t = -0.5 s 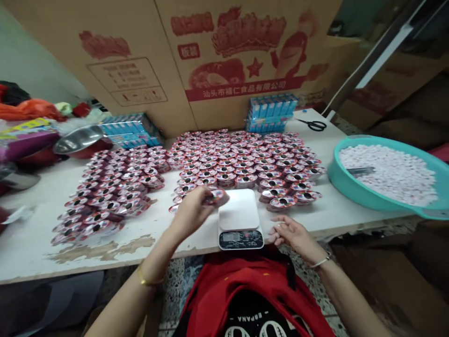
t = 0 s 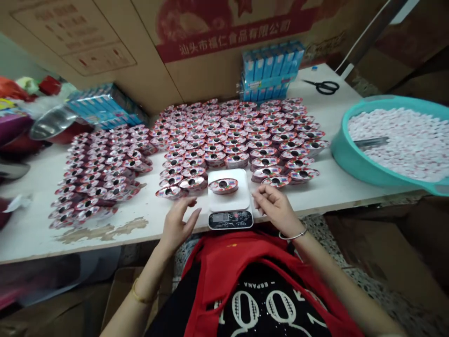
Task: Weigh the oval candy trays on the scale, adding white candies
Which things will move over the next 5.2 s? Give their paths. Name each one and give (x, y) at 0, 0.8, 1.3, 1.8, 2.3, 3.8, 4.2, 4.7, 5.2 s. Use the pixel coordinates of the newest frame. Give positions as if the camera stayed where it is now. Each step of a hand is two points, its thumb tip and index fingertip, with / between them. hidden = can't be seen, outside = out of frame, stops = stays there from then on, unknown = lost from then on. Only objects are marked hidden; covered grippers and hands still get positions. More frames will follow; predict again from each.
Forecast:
oval red candy tray: (224, 185) (224, 185) (224, 185) (224, 185) (224, 185) (224, 185) (229, 188) (219, 185) (212, 185)
handful of white candies: hidden hidden hidden hidden hidden hidden (238, 203) (229, 200) (220, 202)
left hand: (200, 211)/(199, 198) (215, 227)/(209, 210) (206, 222)/(205, 206) (209, 218)/(205, 209) (208, 218)/(204, 210) (208, 213)/(201, 198) (224, 191)/(225, 181) (214, 194)/(221, 188) (207, 196)/(216, 192)
right hand: (253, 192)/(256, 199) (223, 180)/(225, 184) (375, 130)/(376, 135) unknown

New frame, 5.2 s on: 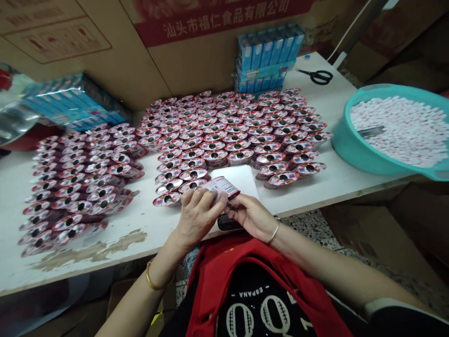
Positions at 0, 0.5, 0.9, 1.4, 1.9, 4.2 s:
oval red candy tray: (222, 189) (161, 178) (147, 152) stops
oval red candy tray: (125, 170) (125, 170) (123, 171) (120, 172) (235, 183) (235, 183)
handful of white candies: (233, 207) (223, 210) (235, 210) (233, 213) (262, 213) hidden
left hand: (216, 201)/(227, 196) (165, 182)/(156, 172) (147, 158)/(145, 150) (123, 178)/(122, 175) (236, 187)/(234, 179) (196, 218)/(195, 215)
right hand: (230, 201)/(227, 199) (226, 201)/(219, 201) (235, 201)/(232, 199) (233, 205)/(229, 202) (256, 206)/(254, 203) (374, 132)/(374, 131)

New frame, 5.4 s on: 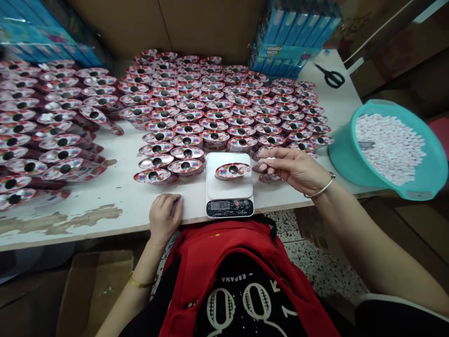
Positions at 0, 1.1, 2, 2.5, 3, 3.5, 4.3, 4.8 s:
oval red candy tray: (233, 171) (157, 127) (132, 126) stops
oval red candy tray: (96, 117) (96, 117) (82, 114) (232, 168) stops
handful of white candies: (262, 166) (286, 184) (250, 197) (262, 202) (264, 197) hidden hidden hidden
left hand: (181, 201)/(181, 198) (162, 139)/(159, 117) (81, 118)/(83, 117) (239, 173)/(236, 160) (185, 196)/(185, 191) (178, 201)/(176, 192) (179, 201)/(178, 195) (181, 200)/(180, 195)
right hand: (264, 162)/(261, 156) (288, 173)/(281, 172) (251, 191)/(246, 189) (258, 193)/(255, 196) (261, 190)/(259, 191) (236, 165)/(234, 170) (259, 143)/(255, 137) unknown

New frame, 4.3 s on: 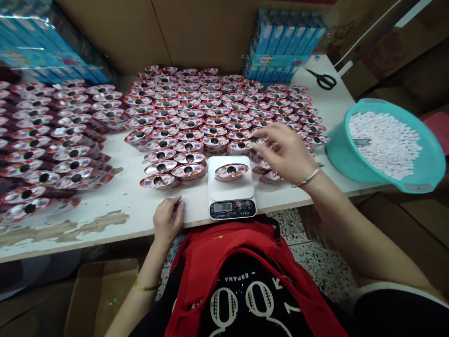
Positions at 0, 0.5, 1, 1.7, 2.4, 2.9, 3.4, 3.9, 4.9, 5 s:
oval red candy tray: (232, 171) (232, 171) (232, 171) (234, 171) (236, 173) (236, 174) (236, 176) (232, 174) (236, 176) (208, 159)
handful of white candies: hidden hidden hidden hidden hidden hidden (247, 189) (259, 195) (256, 202) (256, 201)
left hand: (183, 204)/(182, 199) (185, 204)/(184, 199) (214, 200)/(207, 180) (232, 181)/(239, 170) (232, 182)/(243, 177) (234, 184)/(242, 179) (234, 186)/(240, 176) (230, 180)/(225, 159) (231, 182)/(234, 163) (205, 168)/(209, 148)

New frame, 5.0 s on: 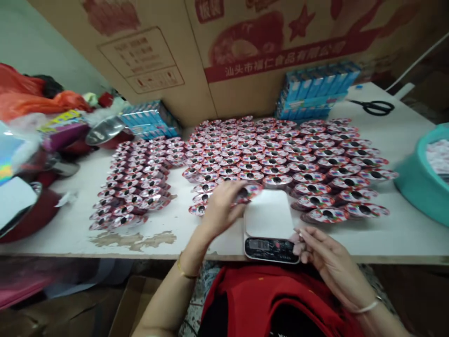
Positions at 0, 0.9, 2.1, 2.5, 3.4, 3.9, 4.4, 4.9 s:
oval red candy tray: (247, 193) (192, 179) stops
oval red candy tray: (176, 158) (171, 159) (272, 206) stops
handful of white candies: (298, 243) (285, 242) (313, 249) (303, 225) hidden hidden hidden hidden
left hand: (244, 202)/(248, 185) (176, 161)/(175, 160) (227, 226)/(227, 225) (226, 230)/(226, 229) unknown
right hand: (301, 233)/(296, 232) (288, 231)/(283, 229) (317, 238)/(313, 243) (302, 216)/(301, 219) outside outside (281, 205)/(279, 206) (281, 193)/(283, 195)

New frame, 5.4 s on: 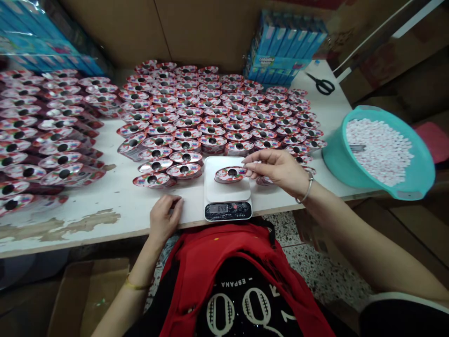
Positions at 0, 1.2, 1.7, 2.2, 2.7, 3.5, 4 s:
right hand: (245, 165)/(244, 163) (259, 147)/(256, 154) (234, 161)/(236, 168) (284, 151)/(278, 149) (339, 154)/(348, 157) (260, 167)/(251, 153) (268, 194)/(264, 199)

